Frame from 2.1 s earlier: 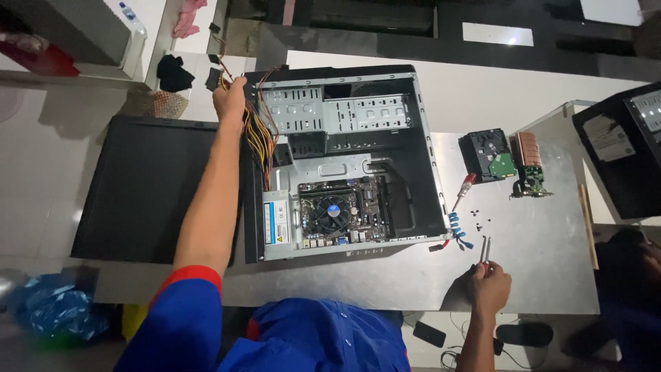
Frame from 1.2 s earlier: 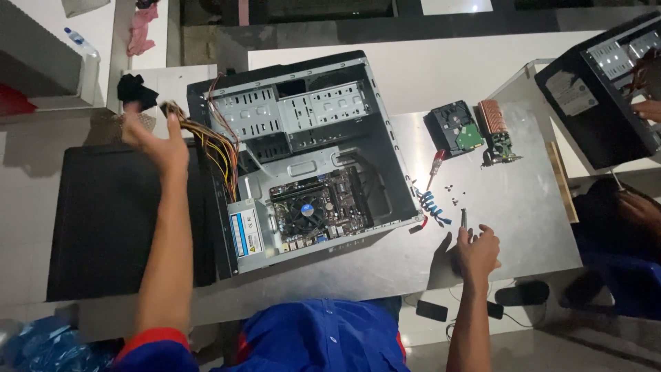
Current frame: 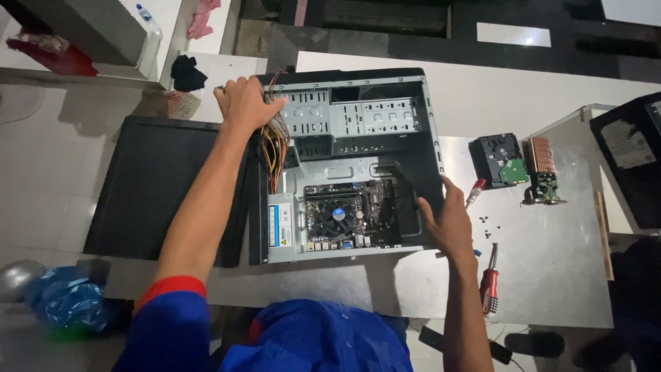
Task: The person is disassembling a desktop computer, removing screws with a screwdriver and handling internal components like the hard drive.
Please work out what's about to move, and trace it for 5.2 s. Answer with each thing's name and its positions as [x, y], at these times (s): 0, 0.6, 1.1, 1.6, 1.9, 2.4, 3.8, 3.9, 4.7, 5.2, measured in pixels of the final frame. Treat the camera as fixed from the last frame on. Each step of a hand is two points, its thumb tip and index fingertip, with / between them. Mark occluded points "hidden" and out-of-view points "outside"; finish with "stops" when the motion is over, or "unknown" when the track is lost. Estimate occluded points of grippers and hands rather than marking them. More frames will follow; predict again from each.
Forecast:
bundle of coloured power cables: [274, 147] [261, 141] [263, 137] [253, 121] stops
hard drive with white and green label: [502, 159] [502, 159] [502, 159] [502, 159] [502, 159] [506, 159] [459, 100] [404, 116] [345, 143] [330, 140]
left hand: [286, 96]/[262, 94] [236, 98]/[233, 102] [238, 105]/[245, 104] [272, 100]/[252, 83] [266, 94]/[256, 78] [252, 99]/[251, 82] [314, 90]/[309, 75] [347, 122]/[339, 87] [336, 127]/[335, 127] [322, 116]/[333, 130]
right hand: [419, 198]/[443, 176] [419, 197]/[440, 176] [420, 196]/[441, 175] [442, 199]/[447, 184] [442, 210]/[444, 196] [496, 183]/[511, 180] [477, 123]/[459, 105] [431, 132]/[390, 119] [388, 135]/[351, 133] [368, 155]/[350, 145]

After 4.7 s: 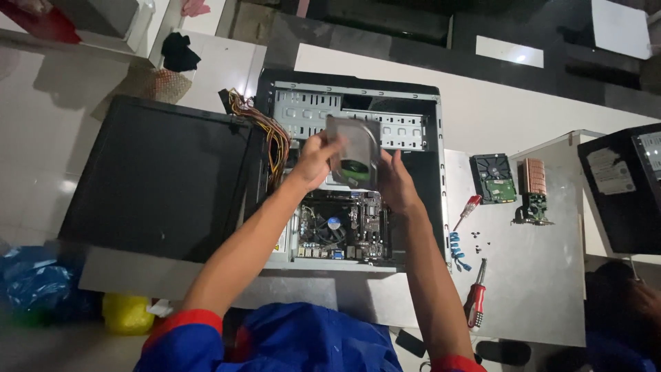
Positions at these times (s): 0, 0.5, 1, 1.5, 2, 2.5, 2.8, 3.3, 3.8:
hard drive with white and green label: [353, 153] [337, 147] [341, 149] [354, 145] [359, 151] [376, 166] [390, 189] [407, 181] [416, 172]
left hand: [346, 136]/[344, 135] [333, 122]/[340, 136] [329, 129]/[346, 135] [330, 130]/[336, 117] [358, 154]/[351, 123] [370, 175]/[365, 133] [377, 186]/[379, 160] [371, 183]/[365, 174] [370, 189]/[364, 179]
right hand: [398, 149]/[360, 142] [377, 168]/[358, 155] [381, 161]/[361, 153] [371, 159]/[376, 141] [359, 166]/[363, 156] [364, 191]/[366, 164] [377, 201]/[385, 185] [407, 201]/[414, 190] [413, 188]/[422, 175]

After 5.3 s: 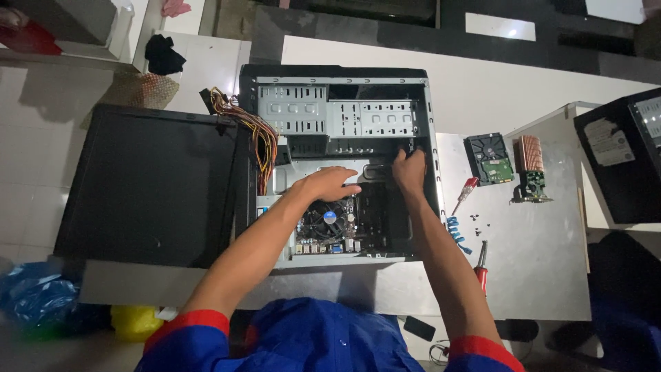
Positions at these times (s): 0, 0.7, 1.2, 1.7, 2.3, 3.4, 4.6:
right hand: [404, 149]/[409, 152] [400, 152]/[411, 148] [400, 148]/[410, 143] [395, 148]/[404, 139] [398, 150]/[415, 142] [404, 154]/[419, 148] [399, 152]/[412, 143]

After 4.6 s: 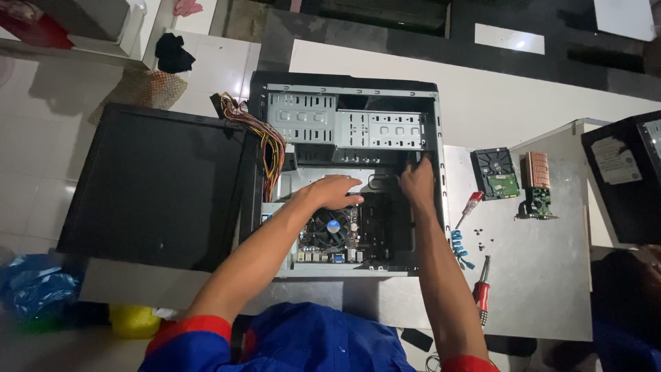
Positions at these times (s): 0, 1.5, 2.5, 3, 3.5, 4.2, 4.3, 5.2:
hard drive with white and green label: [415, 159] [414, 159] [414, 159] [414, 158] [415, 159] [415, 166] [413, 169] [367, 172]
left hand: [364, 197]/[361, 183] [363, 198]/[360, 184] [363, 197]/[360, 182] [363, 196]/[360, 183] [362, 197]/[360, 182] [364, 196]/[360, 181] [364, 196]/[360, 182] [365, 191]/[352, 170]
right hand: [407, 166]/[419, 157] [407, 163]/[418, 159] [406, 162]/[417, 156] [407, 162]/[420, 157] [408, 163]/[416, 161] [410, 187]/[417, 181] [409, 193]/[414, 188] [367, 194]/[375, 186]

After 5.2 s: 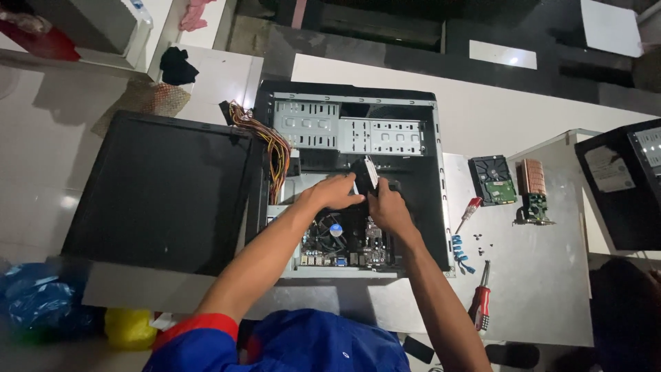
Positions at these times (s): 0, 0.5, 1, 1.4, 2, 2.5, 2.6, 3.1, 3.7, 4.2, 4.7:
left hand: [365, 195]/[352, 175] [364, 198]/[353, 178] [362, 201]/[355, 178] [364, 203]/[358, 177] [364, 212]/[360, 178] [366, 217]/[362, 177] [364, 216]/[361, 175] [362, 212]/[364, 171] [369, 213]/[369, 170] stops
right hand: [367, 198]/[374, 190] [369, 198]/[376, 187] [370, 197]/[377, 190] [370, 193]/[377, 186] [366, 193]/[376, 177] [366, 192]/[376, 174] [364, 191]/[378, 172] [364, 191]/[379, 167] [371, 196]/[381, 167] [369, 198]/[383, 169] [365, 196]/[377, 172]

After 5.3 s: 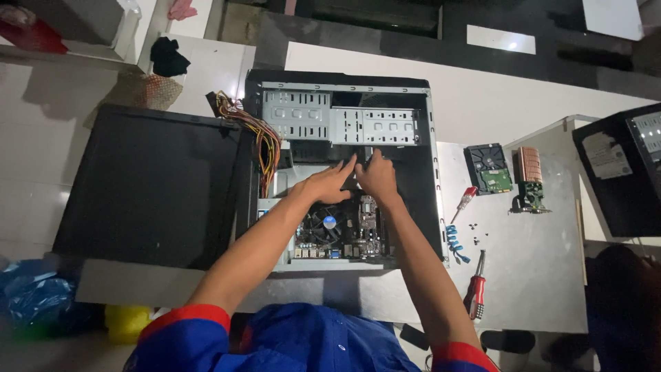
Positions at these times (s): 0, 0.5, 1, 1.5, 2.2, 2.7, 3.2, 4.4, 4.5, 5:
hard drive with white and green label: [367, 158] [366, 156] [367, 156] [364, 160] [375, 172] [361, 174] [365, 181] [364, 169] stops
left hand: [351, 193]/[356, 158] [352, 193]/[355, 158] [350, 193]/[355, 159] [348, 191]/[352, 157] [360, 155]/[358, 151] [351, 133]/[353, 148] [362, 147]/[362, 155] [370, 181]/[360, 167] stops
right hand: [359, 167]/[371, 158] [361, 166]/[371, 164] [362, 165]/[371, 165] [361, 176]/[372, 164] [394, 175]/[386, 179] [371, 188]/[374, 164] [360, 192]/[364, 176] [349, 189]/[368, 173] [353, 188]/[370, 172] [352, 184]/[369, 171]

